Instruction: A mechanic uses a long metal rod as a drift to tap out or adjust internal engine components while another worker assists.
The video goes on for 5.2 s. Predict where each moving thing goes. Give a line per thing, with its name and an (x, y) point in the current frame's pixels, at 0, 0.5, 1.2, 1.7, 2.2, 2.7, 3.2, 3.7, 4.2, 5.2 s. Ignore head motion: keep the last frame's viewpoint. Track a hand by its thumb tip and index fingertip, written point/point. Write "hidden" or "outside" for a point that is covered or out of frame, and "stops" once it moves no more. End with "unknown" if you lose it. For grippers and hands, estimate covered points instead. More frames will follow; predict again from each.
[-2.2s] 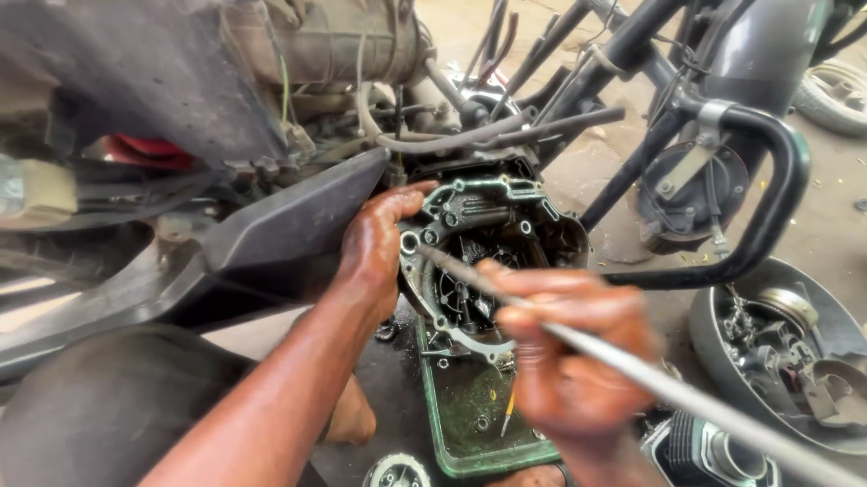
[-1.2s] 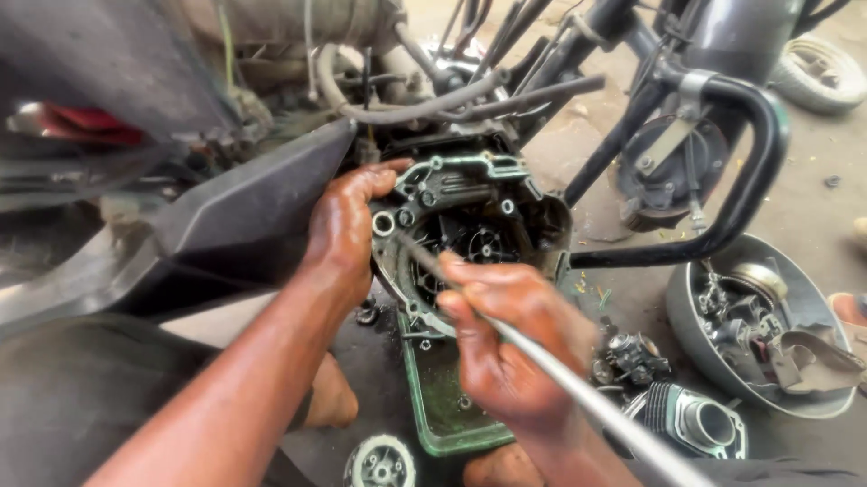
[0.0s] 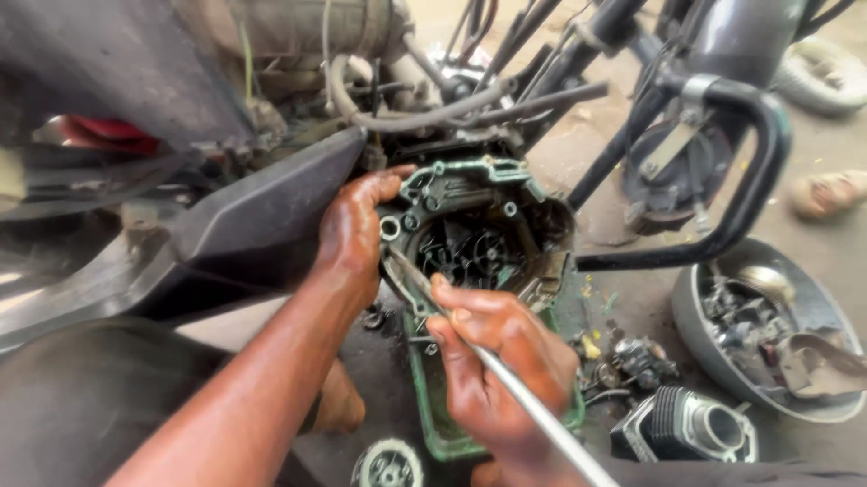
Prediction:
long metal rod: (504, 375) (573, 354) (652, 285) (611, 396) (624, 346) (584, 367) (634, 280) (615, 324) (596, 362) (527, 395)
left hand: (392, 189)/(413, 173) (395, 192)/(416, 178) (396, 192)/(419, 179) (392, 194)/(411, 182) (398, 196)/(409, 185) (369, 178)/(363, 183) (358, 178)/(350, 191) (379, 184)/(378, 191) (385, 183)/(385, 202) (376, 188)/(374, 209)
right hand: (437, 324)/(468, 325) (469, 302)/(495, 308) (514, 278)/(530, 271) (528, 358)/(549, 349) (524, 333)/(547, 324) (504, 337)/(507, 335) (534, 291)/(538, 279) (503, 320)/(534, 295) (518, 335)/(537, 323) (470, 358)/(485, 350)

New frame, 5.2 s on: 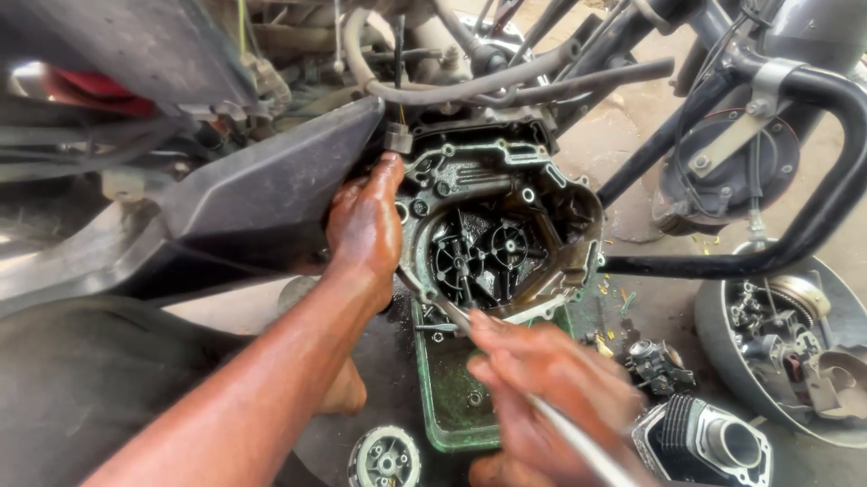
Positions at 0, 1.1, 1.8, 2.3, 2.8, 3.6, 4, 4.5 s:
long metal rod: (549, 413) (608, 391) (590, 386) (611, 384) (644, 390) (652, 378) (622, 387) (627, 381)
metal engine crankcase cover: (497, 237) (498, 238) (505, 238) (504, 236) (506, 235) (510, 236) stops
left hand: (392, 155)/(387, 179) (394, 159)/(399, 188) (399, 158)/(385, 173) (397, 160)/(386, 177) (398, 157)/(390, 176) (411, 164)/(396, 191) (414, 171)/(401, 184) (415, 170)/(404, 187)
right hand: (484, 361)/(503, 355) (514, 341)/(544, 331) (491, 333)/(516, 327) (517, 327)/(535, 321) (500, 324)/(515, 321) (481, 320)/(503, 319) (500, 324)/(523, 321) (477, 320)/(495, 318)

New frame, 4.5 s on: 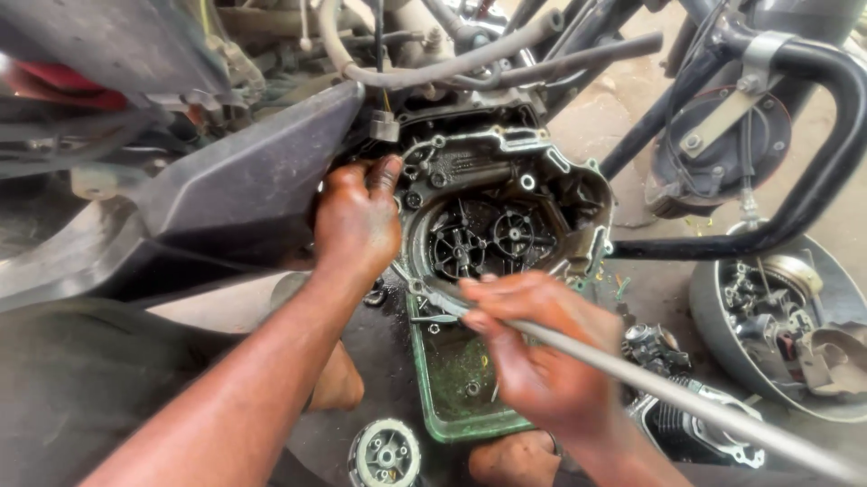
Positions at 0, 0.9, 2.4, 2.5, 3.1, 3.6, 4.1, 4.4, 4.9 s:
long metal rod: (616, 368) (580, 386) (520, 403) (524, 408) (516, 422) (495, 445) (458, 453) (483, 454) (803, 339)
right hand: (463, 311)/(482, 308) (461, 325)/(479, 318) (441, 340)/(474, 327) (431, 346)/(457, 338) (440, 348)/(455, 352) (449, 359)/(448, 370) (428, 381)/(433, 386) (447, 366)/(445, 373) (694, 306)/(720, 305)

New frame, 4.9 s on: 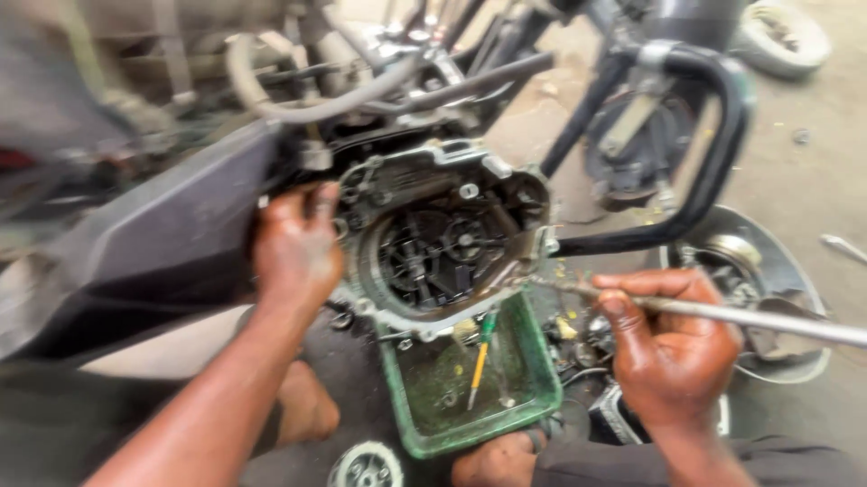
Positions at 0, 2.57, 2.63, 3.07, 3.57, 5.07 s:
long metal rod: (698, 310) (673, 334) (672, 339) (672, 320) (697, 301) (824, 263)
metal engine crankcase cover: (440, 239) hidden (387, 272) (406, 251) hidden (421, 252)
right hand: (606, 291)/(628, 288) (634, 325)/(609, 313) (646, 324)/(616, 320) (677, 313)/(650, 319) (647, 305)/(648, 298) (713, 235)/(721, 233)

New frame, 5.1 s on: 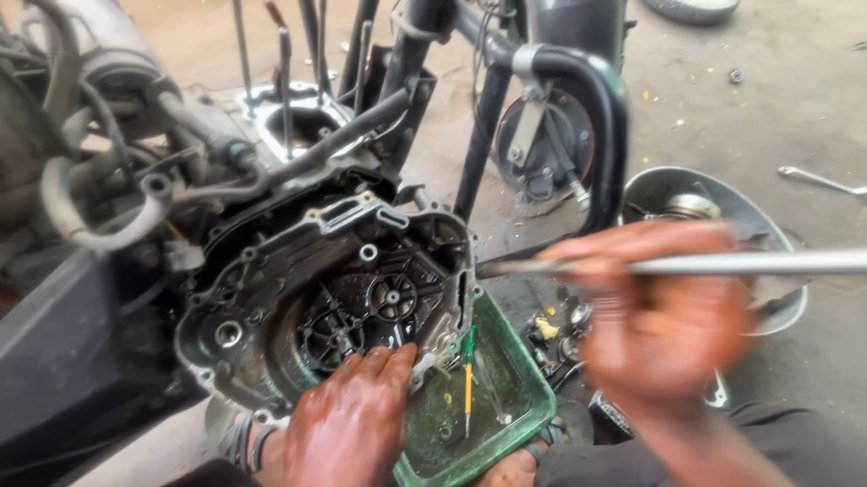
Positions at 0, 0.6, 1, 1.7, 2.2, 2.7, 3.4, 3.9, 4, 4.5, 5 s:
long metal rod: (684, 265) (682, 298) (583, 230) (686, 289) (622, 289) (649, 391) (632, 360) (552, 407) (606, 396) (508, 432) (524, 432)
metal engine crankcase cover: (332, 311) (328, 312) (318, 311) (312, 308) (307, 309) (316, 304) (308, 305) (302, 310) (304, 312) stops
right hand: (571, 254)/(582, 248) (543, 281)/(563, 274) (521, 272)/(526, 265) (523, 287)/(535, 275) (495, 316)/(514, 309) (519, 348)/(541, 332) (475, 352)/(492, 341) (493, 355)/(491, 363) (485, 352)/(510, 350) (465, 381)/(479, 379) (499, 364)/(498, 365)

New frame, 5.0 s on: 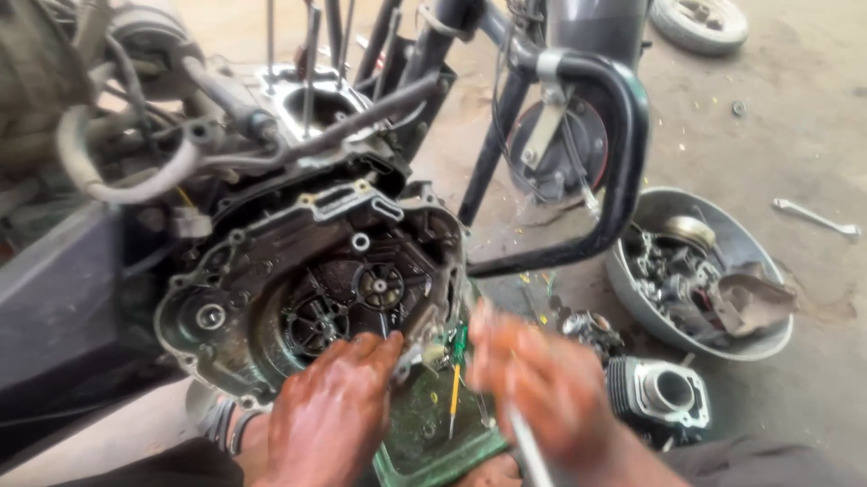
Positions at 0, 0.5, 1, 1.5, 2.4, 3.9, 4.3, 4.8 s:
long metal rod: (524, 436) (575, 453) (599, 420) (672, 333) (651, 320) (583, 429) (570, 417) (626, 327)
right hand: (503, 365)/(504, 366) (511, 357)/(521, 352) (498, 340)/(518, 338) (517, 302)/(529, 302) (523, 291)/(534, 288) (480, 374)/(489, 364) (473, 372)/(483, 358) (527, 316)/(531, 312)

